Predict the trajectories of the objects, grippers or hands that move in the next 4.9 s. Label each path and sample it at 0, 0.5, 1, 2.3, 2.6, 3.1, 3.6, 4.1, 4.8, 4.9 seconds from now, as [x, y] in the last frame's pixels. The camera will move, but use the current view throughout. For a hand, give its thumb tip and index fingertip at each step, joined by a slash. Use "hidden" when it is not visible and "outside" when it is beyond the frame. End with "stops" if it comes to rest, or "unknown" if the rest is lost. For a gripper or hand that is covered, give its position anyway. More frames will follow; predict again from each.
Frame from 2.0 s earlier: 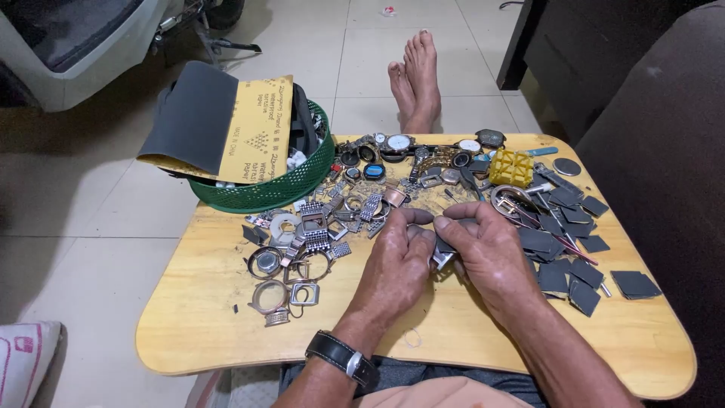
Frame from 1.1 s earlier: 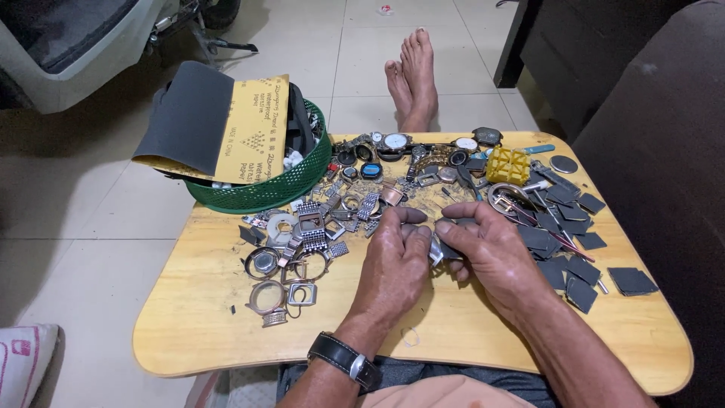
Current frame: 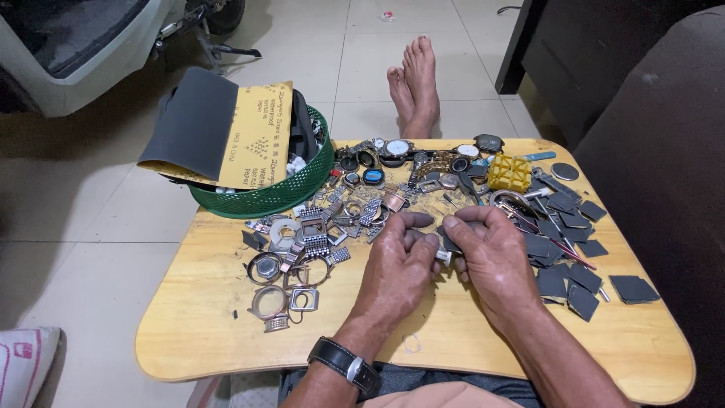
silver metal watch clasp piece: [443, 256] [438, 244] [448, 253] [440, 245] [428, 240] hidden hidden hidden hidden hidden
left hand: [429, 238]/[428, 221] [428, 234]/[435, 224] [433, 237]/[442, 233] [424, 233]/[429, 233] [418, 227]/[422, 220] [311, 224]/[308, 220] [313, 224]/[298, 227] [317, 223]/[292, 219] [332, 249]/[336, 238] [332, 262]/[332, 248]
right hand: [448, 222]/[458, 215] [442, 225]/[456, 212] [452, 217]/[463, 211] [462, 219]/[473, 210] [464, 217]/[475, 210] [460, 218]/[472, 212] [452, 223]/[461, 216] stops

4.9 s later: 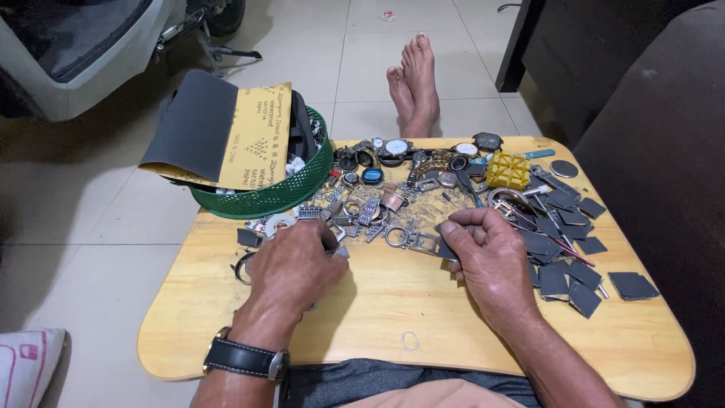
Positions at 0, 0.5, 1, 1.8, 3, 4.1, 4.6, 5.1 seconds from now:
small dark gray sandpaper piece: [445, 241] [445, 240] [446, 240] [411, 247] [443, 237] [442, 238] [433, 239] [442, 229]
silver link watch band piece: hidden hidden [365, 219] [393, 217] [417, 221] [417, 229] [421, 231] [436, 247]
left hand: [330, 261]/[329, 247] [324, 246]/[327, 248] [364, 213]/[360, 204] [394, 230]/[400, 224] [413, 222]/[408, 220] [413, 234]/[399, 218] [419, 239]/[406, 210] [423, 247]/[415, 215]
right hand: [445, 225]/[455, 218] [446, 225]/[455, 217] [448, 224]/[458, 216] [410, 229]/[415, 214] [441, 221]/[445, 209] [445, 217]/[452, 212] [431, 220]/[444, 215] [429, 214]/[451, 204]

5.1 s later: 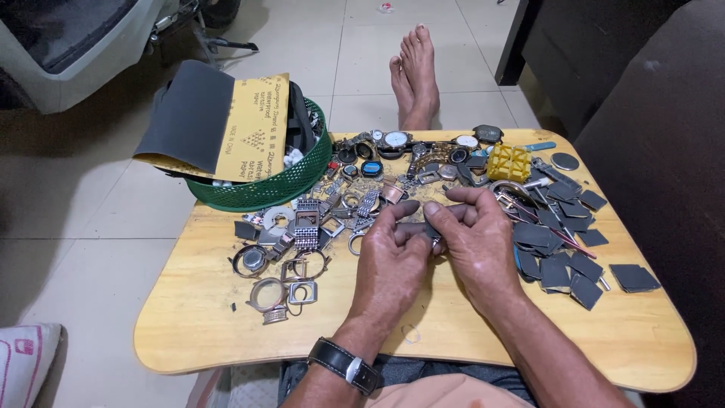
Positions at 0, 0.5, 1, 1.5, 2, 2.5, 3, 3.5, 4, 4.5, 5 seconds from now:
small dark gray sandpaper piece: [442, 221] [431, 214] [425, 207] [439, 208] [434, 215] [437, 211] [438, 211] [432, 220] [434, 216] [446, 217] [441, 225]
silver link watch band piece: [435, 239] [429, 231] [432, 231] [436, 231] [431, 230] [431, 227] [430, 227] [428, 233] [427, 229] [432, 228] [426, 227]
right hand: [429, 206]/[450, 196] [426, 206]/[447, 196] [422, 211]/[428, 217] [442, 206]/[452, 192] [437, 214]/[443, 193] [439, 212]/[452, 192] [442, 212]/[450, 191] [437, 217]/[442, 195] [438, 219]/[437, 201] [445, 208]/[451, 194] [435, 216]/[442, 194]

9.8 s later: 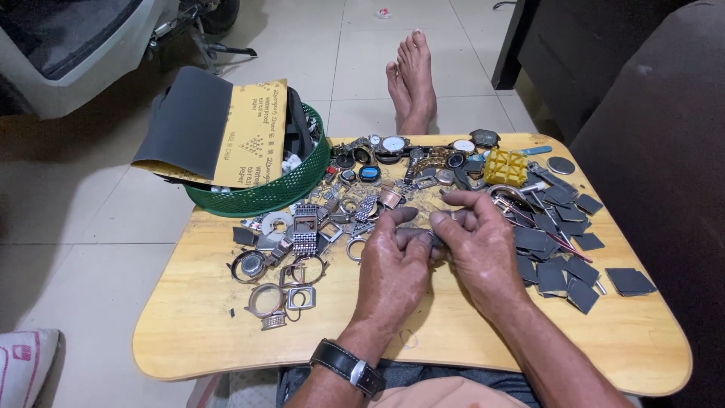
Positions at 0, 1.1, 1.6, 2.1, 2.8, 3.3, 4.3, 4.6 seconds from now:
left hand: [421, 238]/[411, 211] [418, 237]/[406, 214] [411, 235]/[398, 217] [414, 234]/[400, 208] stops

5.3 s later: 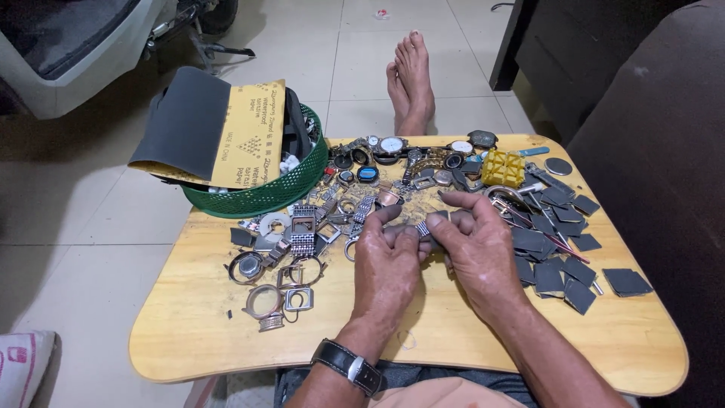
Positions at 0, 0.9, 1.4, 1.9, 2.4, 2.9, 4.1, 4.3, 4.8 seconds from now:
small dark gray sandpaper piece: [437, 224] [439, 228] [433, 237] [436, 236] [435, 234] [437, 232] [428, 242] [429, 240] [434, 234]
left hand: [409, 232]/[395, 209] [419, 239]/[417, 215] [410, 236]/[405, 213] [413, 235]/[405, 212] [415, 237]/[408, 210] [415, 236]/[407, 214] [407, 234]/[403, 212] [408, 233]/[404, 209] [410, 235]/[409, 211]

